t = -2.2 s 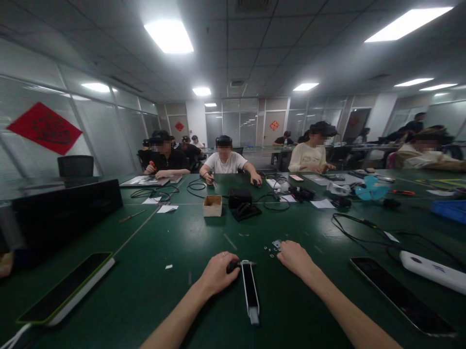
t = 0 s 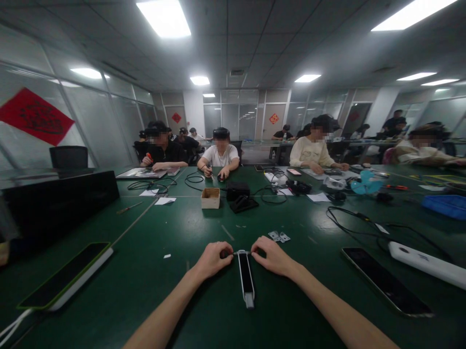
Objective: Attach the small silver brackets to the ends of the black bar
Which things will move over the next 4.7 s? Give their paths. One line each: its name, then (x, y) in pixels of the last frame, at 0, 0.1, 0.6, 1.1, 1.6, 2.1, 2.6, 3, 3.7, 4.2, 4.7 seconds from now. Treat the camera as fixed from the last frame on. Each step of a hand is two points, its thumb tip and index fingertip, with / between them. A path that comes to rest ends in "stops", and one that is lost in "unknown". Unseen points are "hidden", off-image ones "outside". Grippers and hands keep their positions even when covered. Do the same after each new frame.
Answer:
small silver bracket: (274, 236) (274, 236) (274, 236) (273, 236) (271, 228) (238, 247) (227, 251) (229, 253) (232, 259) stops
left hand: (231, 257)/(233, 255) (232, 257)/(234, 255) (235, 255)/(236, 255) (234, 257)/(236, 252) (234, 254)/(235, 246) (236, 247)/(236, 247) (223, 248)/(226, 244) (226, 249)/(229, 250) (232, 256)/(234, 254) stops
right hand: (253, 254)/(252, 255) (253, 253)/(252, 255) (254, 253)/(253, 254) (278, 232)/(275, 228) (275, 226)/(274, 228) (245, 249)/(243, 251) (254, 252)/(253, 253) (253, 254)/(251, 256) (253, 255)/(252, 258) (259, 242)/(259, 242) (279, 237)/(282, 235)

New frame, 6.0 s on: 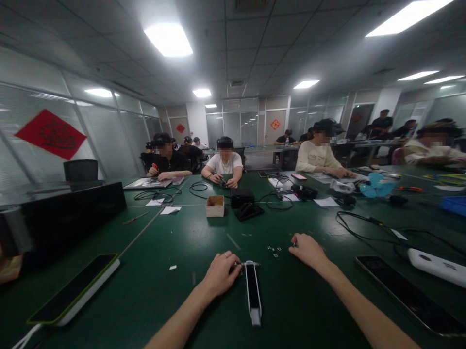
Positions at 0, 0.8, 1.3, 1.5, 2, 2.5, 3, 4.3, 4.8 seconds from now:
small silver bracket: (295, 243) (264, 264) (264, 266) (264, 265) (263, 267) stops
right hand: (291, 247)/(293, 244) (263, 266)/(259, 264) (261, 267)/(255, 262) (260, 267)/(254, 263) (262, 259)/(256, 259) (279, 248)/(273, 245) (275, 250)/(272, 250) (262, 265)/(261, 264) (261, 264)/(262, 264)

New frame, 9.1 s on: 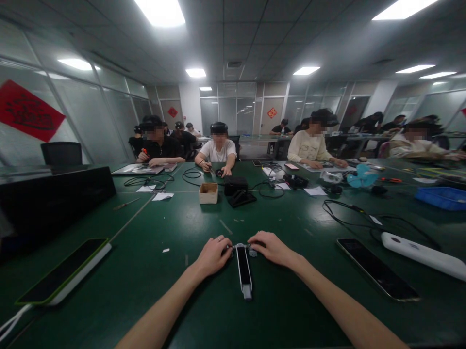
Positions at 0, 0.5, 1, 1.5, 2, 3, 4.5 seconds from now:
left hand: (231, 248)/(232, 251) (231, 249)/(232, 251) (231, 249)/(232, 251) (231, 245)/(231, 248) (230, 245)/(231, 246) (234, 246)/(238, 243) (233, 250)/(234, 245)
right hand: (252, 246)/(248, 245) (252, 248)/(249, 248) (252, 247)/(248, 241) (269, 233)/(267, 232) (270, 233)/(268, 234) (242, 248)/(239, 247) (257, 243)/(255, 243)

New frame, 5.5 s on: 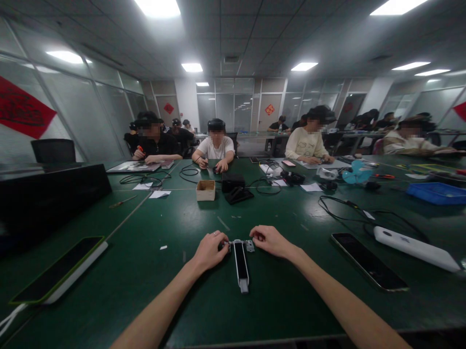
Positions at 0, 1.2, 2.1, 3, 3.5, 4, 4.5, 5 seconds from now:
left hand: (227, 245)/(228, 245) (227, 245)/(229, 246) (228, 245)/(229, 246) (225, 242)/(227, 240) (235, 239)/(237, 240) (225, 242)/(226, 243) stops
right hand: (255, 240)/(252, 239) (247, 242)/(248, 243) (250, 233)/(249, 243) (258, 229)/(256, 229) (238, 242)/(232, 239) (247, 235)/(244, 236) (250, 242)/(250, 244) (250, 243)/(250, 245)

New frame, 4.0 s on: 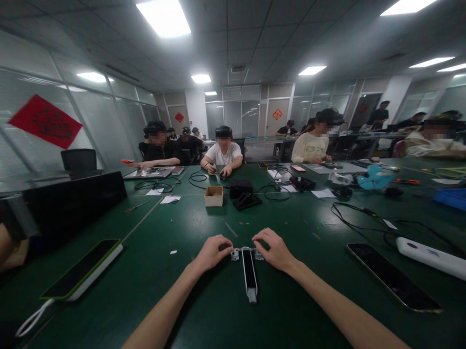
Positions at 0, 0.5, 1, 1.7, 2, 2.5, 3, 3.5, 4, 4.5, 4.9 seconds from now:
black bar with silver frame: (249, 272) (249, 272) (249, 272) (249, 272) (249, 272) (249, 272) (249, 272) (249, 274) (300, 228) (320, 224) (318, 224)
small silver bracket: (235, 255) (236, 256) (236, 256) (235, 257) (235, 256) (235, 255) (235, 256) (234, 257) (284, 221) (305, 216) (305, 215)
right hand: (256, 242)/(253, 243) (259, 250)/(259, 252) (258, 251)/(259, 253) (258, 251)/(258, 253) (258, 251)/(258, 252) (258, 251)/(258, 253) (259, 251)/(258, 251) (240, 267)/(246, 258) (296, 225)/(300, 222) (306, 213)/(307, 210) (307, 212)/(305, 213)

